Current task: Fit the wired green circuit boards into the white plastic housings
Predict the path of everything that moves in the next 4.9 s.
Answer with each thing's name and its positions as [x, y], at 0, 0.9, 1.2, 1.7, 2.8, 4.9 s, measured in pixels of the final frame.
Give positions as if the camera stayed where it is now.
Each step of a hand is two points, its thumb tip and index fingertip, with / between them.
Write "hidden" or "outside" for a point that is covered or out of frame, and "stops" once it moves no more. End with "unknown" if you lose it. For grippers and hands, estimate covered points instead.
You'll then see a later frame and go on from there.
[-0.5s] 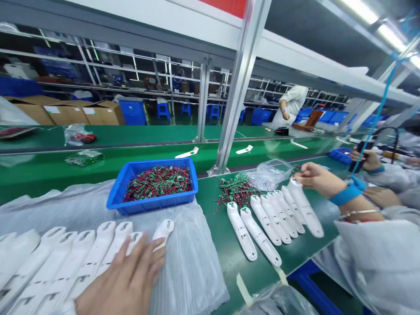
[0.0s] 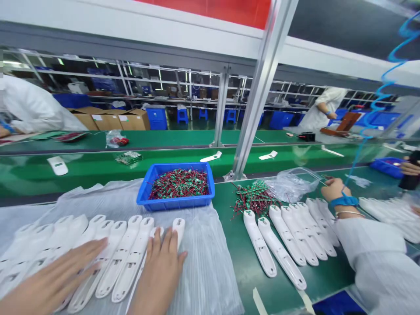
white plastic housing: [175, 245] [163, 292] [167, 287] [164, 305] outside hidden
wired green circuit board: hidden [191, 173] [194, 165] [184, 216] [175, 256] hidden
left hand: [179, 246]/[178, 231] [177, 273]/[171, 245] [169, 252]/[164, 236] [170, 256]/[162, 231] [174, 282]/[178, 253] [183, 247]/[183, 231]
right hand: [311, 166]/[310, 166] [189, 172]/[191, 173] [193, 165]/[190, 163] [188, 219]/[177, 216] [180, 262]/[175, 259] unknown

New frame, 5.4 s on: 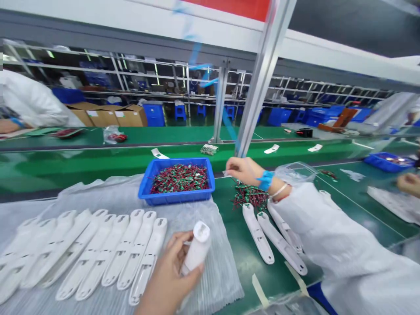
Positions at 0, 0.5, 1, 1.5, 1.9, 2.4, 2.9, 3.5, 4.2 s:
white plastic housing: [195, 255] [176, 289] [187, 275] [214, 277] [216, 282] [220, 287] [215, 290] stops
wired green circuit board: hidden [189, 174] [201, 159] [246, 222] [235, 228] [222, 240] [229, 250] [225, 249] [226, 255]
left hand: [199, 260]/[195, 235] [177, 298]/[167, 251] [181, 260]/[172, 239] [211, 256]/[204, 226] [215, 264]/[209, 235] [221, 270]/[218, 239] [221, 278]/[225, 251] [222, 273]/[223, 245] [221, 278]/[227, 251]
right hand: [228, 171]/[229, 170] [186, 175]/[189, 174] [202, 159]/[200, 160] [251, 221]/[243, 221] [246, 233]/[229, 225] [231, 244]/[226, 239] [229, 251]/[234, 235] [227, 255]/[240, 245] [230, 255]/[247, 241]

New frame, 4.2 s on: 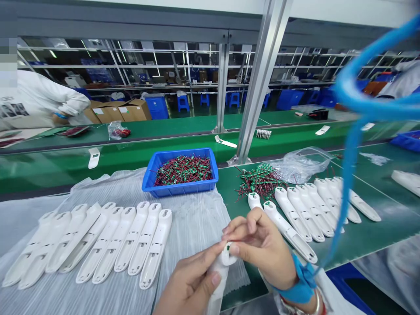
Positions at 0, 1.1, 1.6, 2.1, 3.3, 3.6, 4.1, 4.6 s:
white plastic housing: [219, 282] hidden [362, 195] stops
white plastic housing: [156, 249] [167, 235] [166, 246] [166, 262] [177, 267] [196, 266] [208, 279] [214, 290]
wired green circuit board: hidden hidden hidden hidden [204, 154] [229, 205] [220, 223] [206, 236]
left hand: [224, 270]/[230, 243] [169, 236]/[161, 223] unknown

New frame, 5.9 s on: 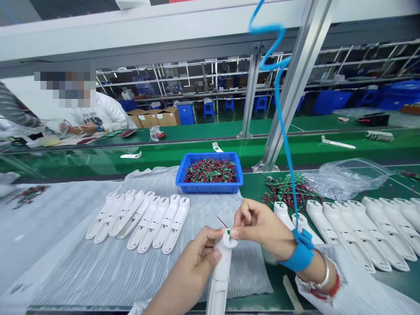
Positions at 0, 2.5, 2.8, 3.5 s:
white plastic housing: [176, 225] hidden hidden [216, 271]
wired green circuit board: hidden hidden [233, 158] [231, 215]
right hand: [231, 240]/[250, 221] [225, 161]/[228, 159] [231, 157]/[233, 157] [237, 218]/[228, 217]

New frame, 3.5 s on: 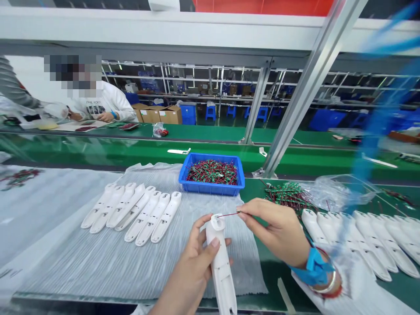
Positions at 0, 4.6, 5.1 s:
right hand: [244, 216]/[236, 215] [214, 167]/[214, 168] [215, 165]/[216, 164]

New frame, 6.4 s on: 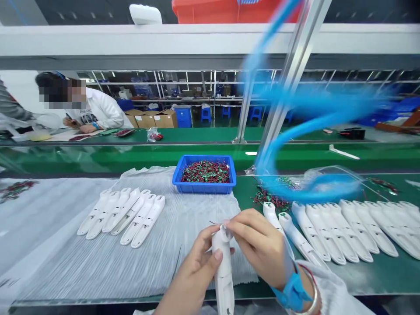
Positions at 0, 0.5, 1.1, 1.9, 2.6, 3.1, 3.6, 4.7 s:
white plastic housing: [223, 273] [228, 271] [240, 272] [243, 266] [227, 262] [213, 273] [225, 270] hidden
white plastic housing: [148, 220] [148, 220] [148, 220] [148, 220] [148, 220] [148, 220] [148, 220] [151, 231]
wired green circuit board: [225, 227] [240, 242] [248, 239] [251, 233] [237, 238] [221, 237] [228, 235] hidden
left hand: [218, 248]/[221, 230] [230, 256]/[237, 245] [240, 254]/[243, 240] [243, 247]/[243, 236] [225, 254]/[230, 241] [214, 259]/[220, 241] [222, 254]/[216, 230] [161, 224]/[153, 210]
right hand: [236, 229]/[226, 225] [241, 246]/[251, 229] [252, 248]/[266, 232] [254, 234]/[261, 234] [237, 236]/[247, 233] [224, 234]/[234, 235] [231, 234]/[240, 234] [217, 169]/[220, 168]

